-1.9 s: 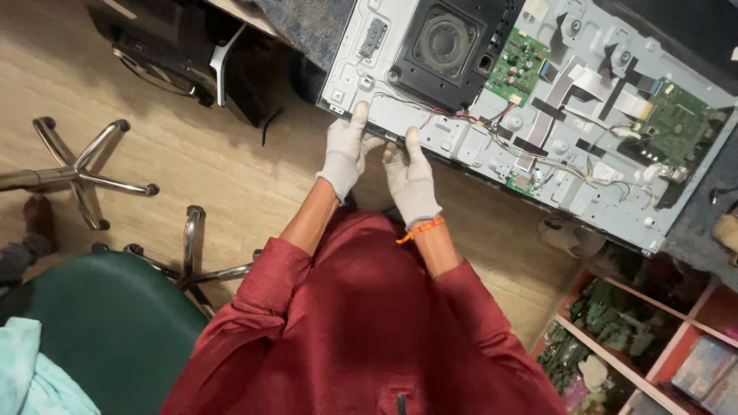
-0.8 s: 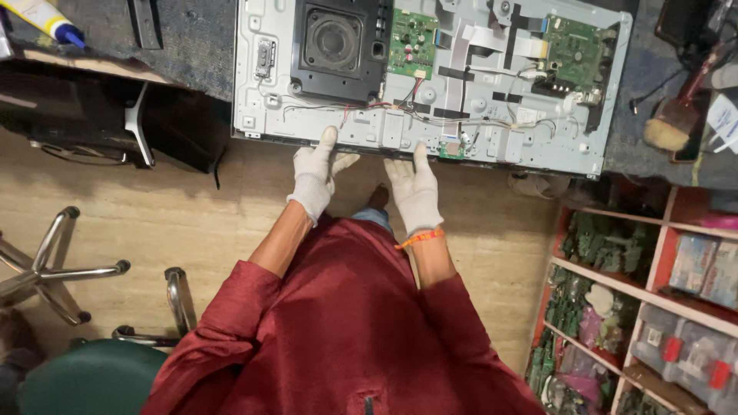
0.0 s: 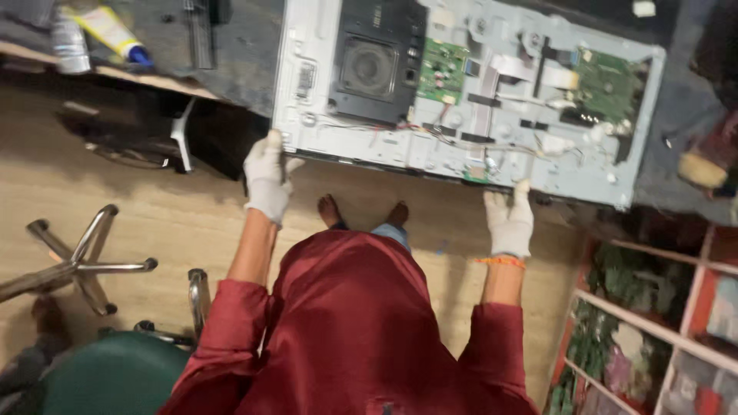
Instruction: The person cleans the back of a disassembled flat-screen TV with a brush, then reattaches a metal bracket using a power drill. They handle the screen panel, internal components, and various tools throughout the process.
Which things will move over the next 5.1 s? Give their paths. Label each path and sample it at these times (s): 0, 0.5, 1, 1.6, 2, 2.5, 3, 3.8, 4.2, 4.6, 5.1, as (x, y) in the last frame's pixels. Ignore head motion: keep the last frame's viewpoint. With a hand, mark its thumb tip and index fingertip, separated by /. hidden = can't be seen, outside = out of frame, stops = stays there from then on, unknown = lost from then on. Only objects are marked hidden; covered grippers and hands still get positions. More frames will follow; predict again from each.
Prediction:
handful of small screws: hidden hidden hidden hidden hidden hidden hidden hidden (173, 42) (166, 63) (154, 38)
left hand: (273, 132)/(281, 132) (290, 132)/(288, 132) (304, 154)/(314, 160) (313, 215)/(316, 226) (269, 149)/(269, 148) (208, 91)/(211, 87) (196, 47)/(203, 45) outside (148, 24)/(164, 17) (128, 40)/(166, 33) (86, 45)/outside
right hand: (532, 178)/(516, 171) (555, 172)/(543, 168) (508, 202)/(496, 198) (438, 185)/(435, 169) (327, 112)/(318, 96) outside outside outside outside outside outside

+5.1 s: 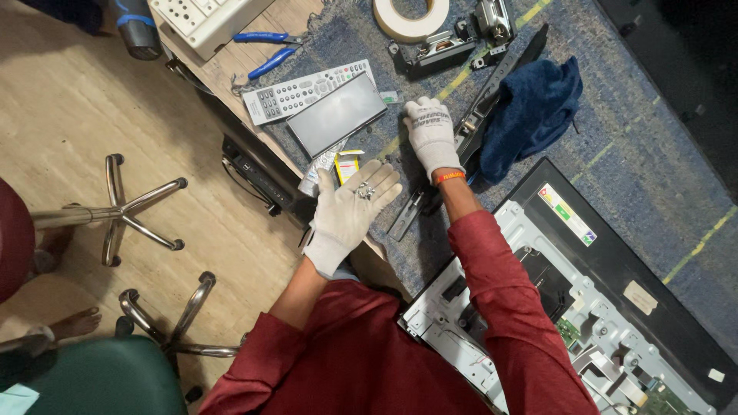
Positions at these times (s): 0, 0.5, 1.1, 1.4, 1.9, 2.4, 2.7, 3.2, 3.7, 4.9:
blue and black cordless drill: (134, 21) (134, 21) (134, 21) (134, 21) (134, 21) (134, 21) (134, 21) (134, 21) outside outside
handful of small screws: (366, 191) (368, 186) (453, 290) (473, 356) hidden hidden hidden hidden hidden (433, 320)
left hand: (317, 169)/(377, 164) (348, 161)/(379, 158) (464, 280)/(468, 276) (492, 340)/(494, 350) (524, 345)/(525, 341) (464, 303)/(465, 297) (432, 299)/(440, 298) (316, 296)/(325, 290) (236, 291)/(245, 287) (428, 309)/(440, 305)
right hand: (403, 119)/(405, 109) (390, 156)/(391, 149) (508, 329)/(510, 316) outside/(538, 408) (522, 376)/(524, 363) (495, 327)/(491, 313) (483, 321)/(477, 307) (261, 197)/(260, 173) outside outside

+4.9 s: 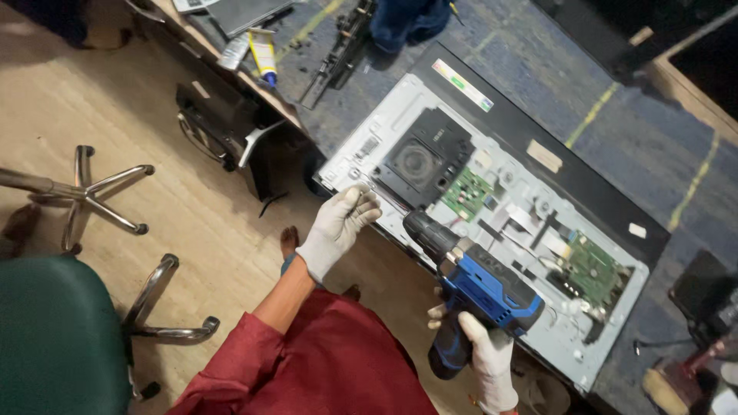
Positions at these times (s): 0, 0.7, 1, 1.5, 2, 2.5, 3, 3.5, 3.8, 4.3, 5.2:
blue and black cordless drill: (482, 288) (482, 290) (476, 291) (454, 254) (437, 202) (390, 124) (373, 126) (440, 180) (468, 237) (467, 254) (463, 266)
handful of small screws: (359, 203) (367, 214) (361, 220) (343, 210) hidden hidden hidden (330, 203) (335, 194) (340, 192) (360, 206)
left hand: (351, 189)/(364, 189) (362, 195)/(374, 197) (362, 196)/(375, 198) (339, 188)/(358, 197) (329, 208)/(339, 210) (339, 203)/(350, 204) (344, 206)/(354, 204) (328, 184)/(342, 182) (331, 169)/(343, 176) (339, 166)/(349, 176) (363, 182)/(378, 184)
right hand: (463, 315)/(457, 284) (464, 318)/(461, 301) (455, 315)/(455, 295) (434, 281)/(437, 269) (426, 233)/(437, 219) (397, 165)/(389, 139) (385, 165)/(378, 141) (422, 218)/(437, 167) (443, 272)/(458, 235) (442, 287)/(449, 262) (435, 291)/(445, 261)

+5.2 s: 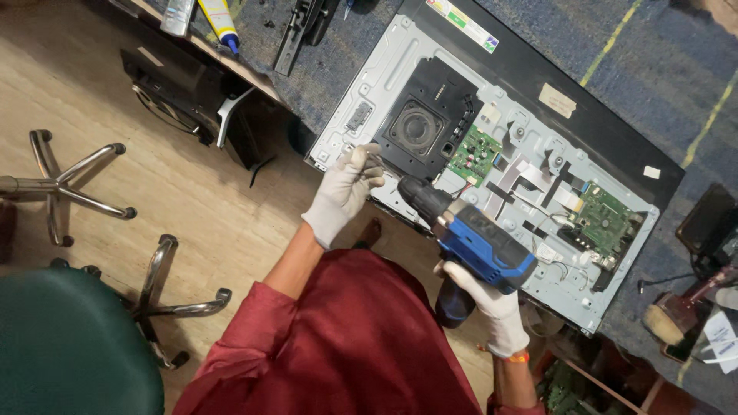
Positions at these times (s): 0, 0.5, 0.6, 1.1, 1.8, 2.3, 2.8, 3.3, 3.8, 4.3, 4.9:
blue and black cordless drill: (479, 242) (491, 264) (488, 267) (490, 268) (519, 263) (510, 255) (525, 258) (520, 210) (507, 205) (500, 255) (482, 258)
handful of small screws: (357, 178) (357, 178) (358, 179) (358, 181) (344, 187) (338, 185) hidden hidden hidden (336, 185) (331, 185)
left hand: (358, 151)/(374, 150) (354, 147)/(369, 164) (357, 148)/(371, 164) (361, 153)/(373, 166) (352, 168)/(359, 160) (338, 163)/(352, 162) (356, 179)/(366, 175) (377, 188)/(381, 189) (373, 184)/(378, 184) (333, 157)/(346, 165) (337, 164)/(346, 177)
right hand: (449, 267)/(456, 233) (461, 290)/(464, 260) (457, 289)/(460, 264) (461, 294)/(477, 254) (489, 291)/(506, 258) (487, 287)/(497, 271) (503, 287)/(518, 260) (514, 249)/(524, 225) (505, 247)/(523, 230) (473, 292)/(485, 248) (460, 287)/(472, 236)

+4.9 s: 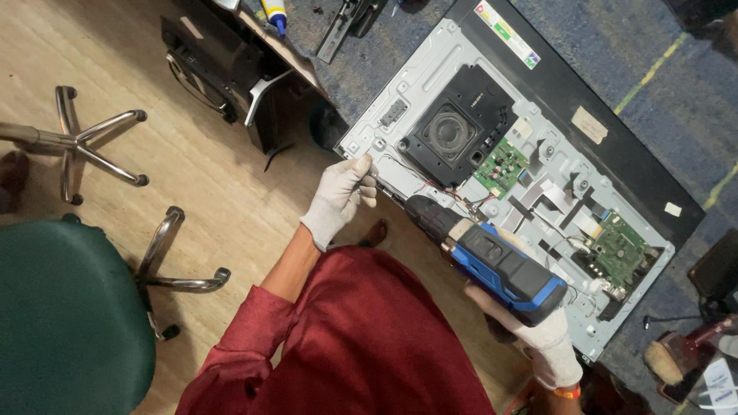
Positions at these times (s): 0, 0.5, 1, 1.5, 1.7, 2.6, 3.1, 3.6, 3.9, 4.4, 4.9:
blue and black cordless drill: (500, 270) (481, 239) (471, 195) (465, 196) (465, 195) (448, 186) (415, 132) (437, 163) (499, 244) (552, 339) (584, 379)
handful of small screws: (354, 178) (349, 178) hidden hidden hidden hidden hidden (341, 171) (349, 179) (408, 204) (453, 250)
left hand: (364, 158)/(370, 173) (336, 153)/(360, 164) (337, 173)/(346, 170) (351, 160)/(358, 156) (355, 157)/(363, 153) (359, 155)/(368, 154) (361, 153)/(369, 155) (338, 152)/(354, 155) (349, 174)/(363, 161) (414, 188)/(429, 192) (463, 232)/(469, 236)
right hand: (474, 295)/(492, 247) (455, 272)/(471, 234) (450, 230)/(460, 199) (446, 231)/(456, 198) (445, 231)/(456, 193) (438, 225)/(440, 158) (416, 176)/(408, 122) (430, 209)/(423, 132) (461, 278)/(487, 234) (511, 356)/(533, 334) (545, 391)/(566, 368)

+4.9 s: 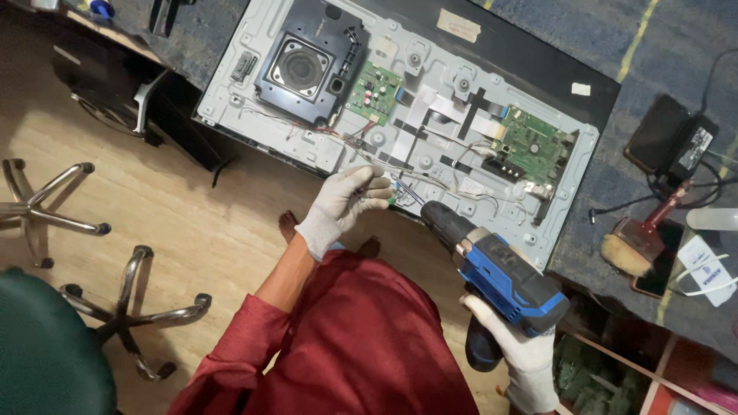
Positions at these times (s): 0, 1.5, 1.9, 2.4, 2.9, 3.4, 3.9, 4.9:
blue and black cordless drill: (505, 279) (521, 299) (492, 246) (473, 225) (449, 166) (433, 170) (521, 264) (556, 297)
handful of small screws: (360, 191) (374, 215) hidden hidden hidden hidden (346, 177) (392, 205)
left hand: (361, 169)/(374, 174) (368, 192)/(392, 201) (340, 198)/(352, 194) (315, 179)/(332, 174) (317, 178)/(335, 174) (332, 169)/(346, 166) (340, 152)/(360, 152) (388, 180)/(397, 183)
right hand: (469, 304)/(486, 274) (491, 321)/(495, 285) (462, 273)/(480, 239) (448, 259)/(461, 229) (437, 201)/(442, 151) (432, 208)/(431, 145) (478, 288)/(494, 253) (521, 323)/(533, 277)

